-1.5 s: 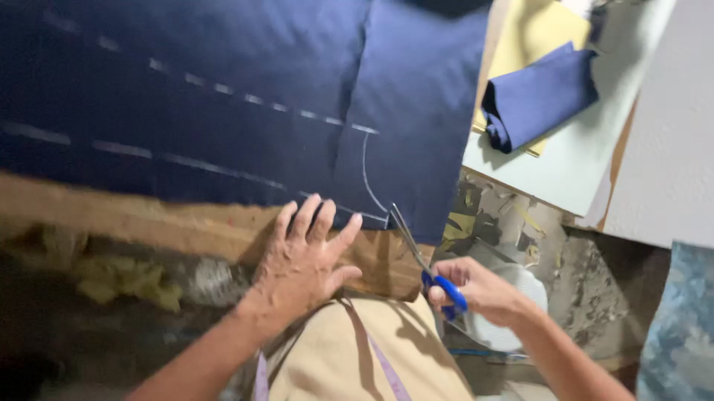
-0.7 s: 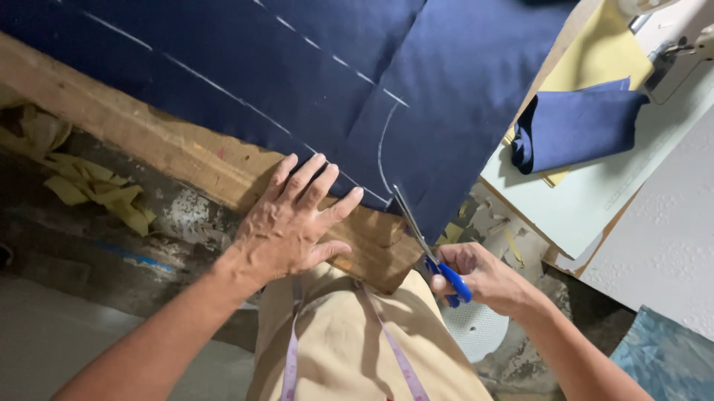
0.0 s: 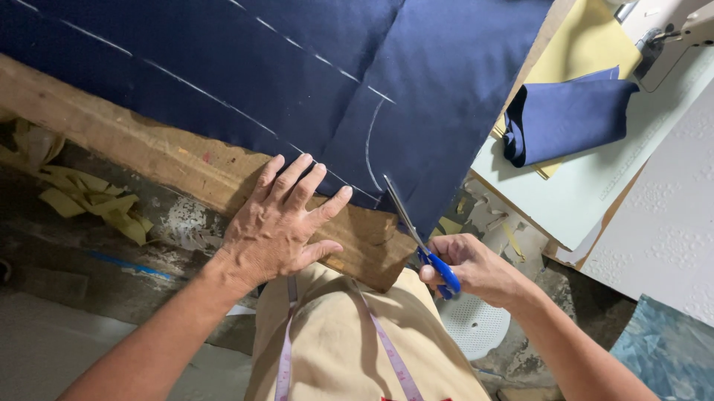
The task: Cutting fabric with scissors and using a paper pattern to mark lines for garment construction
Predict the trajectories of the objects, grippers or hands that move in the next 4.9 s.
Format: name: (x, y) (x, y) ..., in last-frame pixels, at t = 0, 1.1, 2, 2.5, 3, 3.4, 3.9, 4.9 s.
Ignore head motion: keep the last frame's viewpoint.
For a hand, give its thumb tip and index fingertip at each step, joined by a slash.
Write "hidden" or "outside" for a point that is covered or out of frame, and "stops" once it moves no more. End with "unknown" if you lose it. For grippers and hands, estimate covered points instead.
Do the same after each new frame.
blue-handled scissors: (424, 248) (419, 239) (414, 244) (401, 230) (390, 236) (380, 213) (364, 215) (360, 167)
left hand: (345, 250)/(349, 189) (345, 249)/(350, 189) (343, 247)/(347, 188) (337, 247)/(346, 187) (327, 244)/(344, 186) (320, 245)/(344, 179) (310, 241)/(340, 162) (303, 229)/(337, 160)
right hand: (414, 274)/(430, 276) (411, 270)/(432, 273) (403, 276)/(422, 279) (386, 259)/(402, 263) (368, 264)/(385, 271) (359, 233)/(382, 248) (338, 231)/(363, 248) (335, 177)/(350, 202)

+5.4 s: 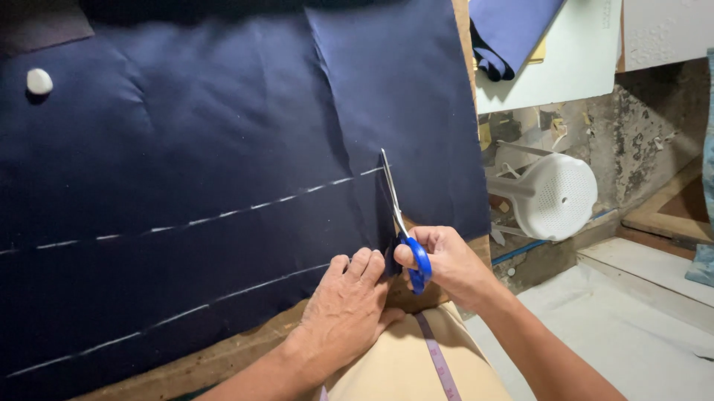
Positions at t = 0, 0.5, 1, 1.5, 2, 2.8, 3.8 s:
blue-handled scissors: (403, 228) (409, 228) (447, 186) (449, 139) (450, 136) (439, 136) (392, 151)
left hand: (406, 313)/(388, 278) (399, 313)/(382, 278) (421, 253)/(376, 222) (416, 246)/(389, 212) (401, 251)/(389, 211) (392, 254)/(388, 210) (399, 250)/(386, 207)
right hand: (391, 248)/(407, 262) (411, 252)/(416, 259) (465, 209)/(486, 199) (481, 160)/(488, 142) (483, 150)/(493, 135) (477, 166)/(480, 126) (431, 179)/(435, 148)

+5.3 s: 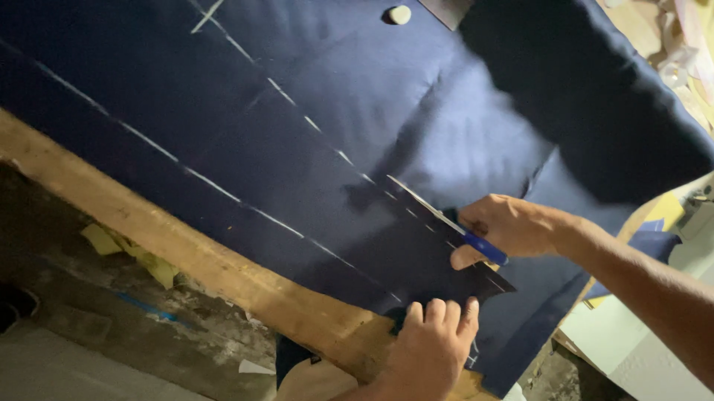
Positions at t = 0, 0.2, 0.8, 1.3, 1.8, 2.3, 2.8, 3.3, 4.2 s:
blue-handled scissors: (453, 224) (448, 223) (429, 210) (411, 190) (402, 187) (386, 176) (368, 157) (344, 127) (328, 111)
left hand: (462, 326)/(473, 304) (458, 330)/(474, 304) (471, 320)/(476, 305) (455, 366)/(478, 308) (352, 257)/(352, 182) (349, 256)/(351, 177) (346, 262)/(349, 176) (347, 259)/(348, 175) (277, 195)/(261, 98)
right hand: (451, 265)/(479, 250) (452, 267)/(483, 256) (432, 254)/(453, 243) (409, 233)/(442, 223) (403, 227)/(423, 219) (380, 221)/(412, 209) (363, 203)/(391, 189) (332, 169)/(369, 164) (319, 158)/(347, 146)

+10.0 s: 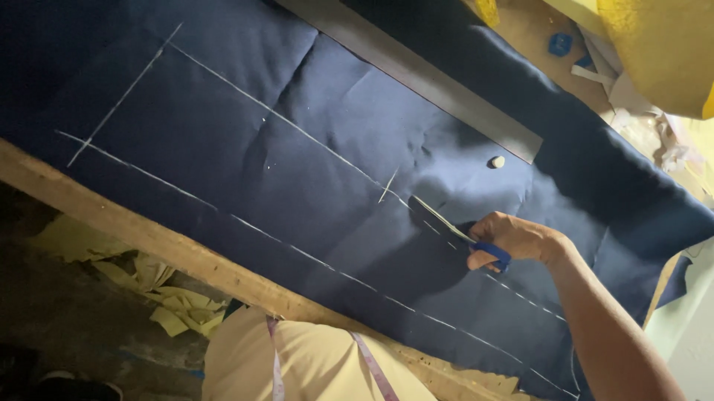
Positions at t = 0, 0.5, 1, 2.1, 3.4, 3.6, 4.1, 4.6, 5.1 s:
blue-handled scissors: (464, 236) (463, 237) (463, 242) (447, 227) (422, 206) (417, 202) (400, 188) (391, 181) (375, 168)
right hand: (469, 267)/(478, 260) (467, 268)/(478, 259) (465, 271)/(480, 267) (447, 258)/(466, 248) (428, 244)/(446, 231) (418, 237)/(441, 224) (400, 223)/(427, 210) (389, 216)/(419, 202) (372, 203)/(403, 188)

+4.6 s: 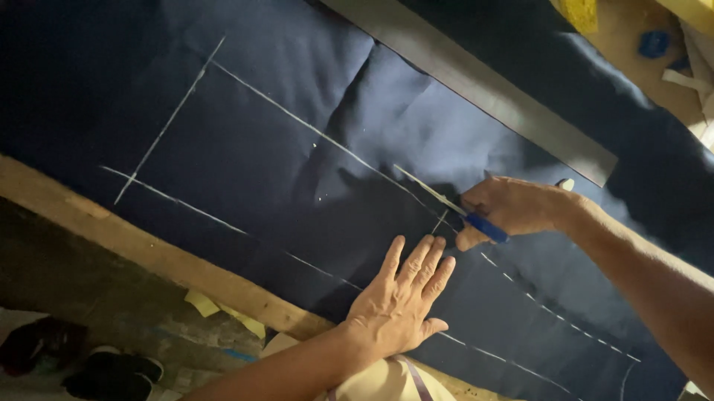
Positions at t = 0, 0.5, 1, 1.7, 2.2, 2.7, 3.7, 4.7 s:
blue-handled scissors: (455, 207) (438, 192) (426, 183) (398, 166) (371, 147) (349, 131) (335, 118) (287, 91)
left hand: (446, 326)/(455, 258) (445, 326)/(454, 258) (399, 269)/(377, 194) (381, 250)/(350, 179) (381, 251)/(350, 179) (380, 252)/(349, 179) (334, 197)/(281, 125) (273, 161)/(199, 94)
right hand: (453, 247)/(486, 232) (435, 233)/(468, 216) (428, 226)/(446, 216) (391, 208)/(424, 195) (364, 189)/(396, 183) (345, 171)/(379, 164) (331, 153)/(357, 151) (283, 132)/(319, 130)

